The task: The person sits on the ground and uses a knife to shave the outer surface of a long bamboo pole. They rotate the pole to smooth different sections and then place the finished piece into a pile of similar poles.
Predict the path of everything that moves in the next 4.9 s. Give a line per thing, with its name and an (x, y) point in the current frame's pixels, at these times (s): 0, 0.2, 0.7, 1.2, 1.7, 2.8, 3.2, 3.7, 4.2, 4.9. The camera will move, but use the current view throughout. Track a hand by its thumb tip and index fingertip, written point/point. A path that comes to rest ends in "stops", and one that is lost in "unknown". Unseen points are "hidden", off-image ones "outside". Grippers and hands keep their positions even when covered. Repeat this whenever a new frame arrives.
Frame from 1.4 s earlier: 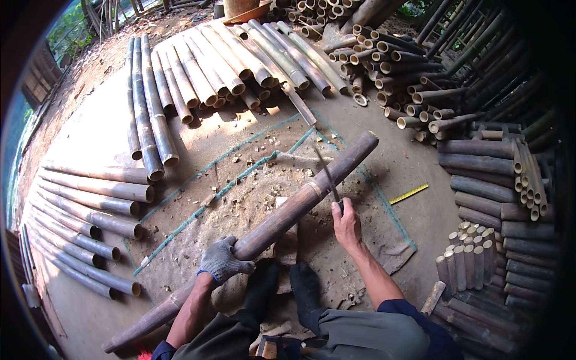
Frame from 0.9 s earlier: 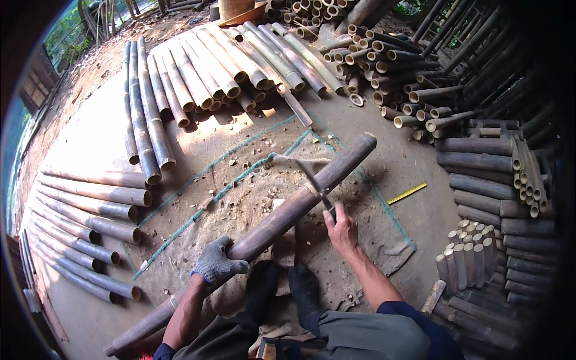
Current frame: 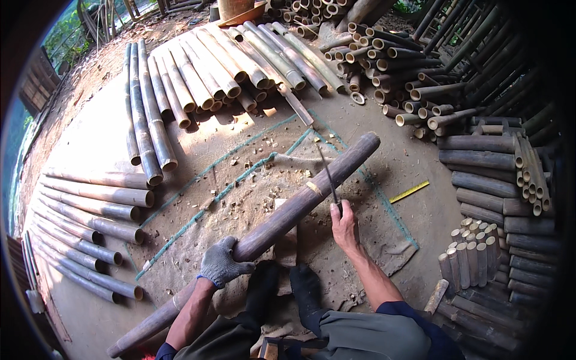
long dark bamboo pole: (256, 242) (255, 243) (254, 242) (249, 242) (255, 241) (243, 252) stops
large knife with dark handle: (330, 181) (324, 183) (290, 214) (282, 215) (335, 174) (322, 207) (307, 211) (305, 208) (317, 201) (306, 207)
left hand: (254, 268)/(237, 249) (252, 267)/(238, 250) (251, 268)/(233, 249) (244, 262)/(239, 249) (250, 261)/(236, 246) (233, 278)/(216, 258) (224, 285)/(209, 270) stops
right hand: (327, 208)/(335, 208) (327, 208)/(336, 210) (309, 228)/(319, 222) (299, 233)/(310, 226) (336, 201)/(345, 204) (329, 229)/(326, 226) (318, 228)/(319, 234) (318, 217)/(318, 225) (324, 214)/(322, 222) (318, 217)/(319, 225)

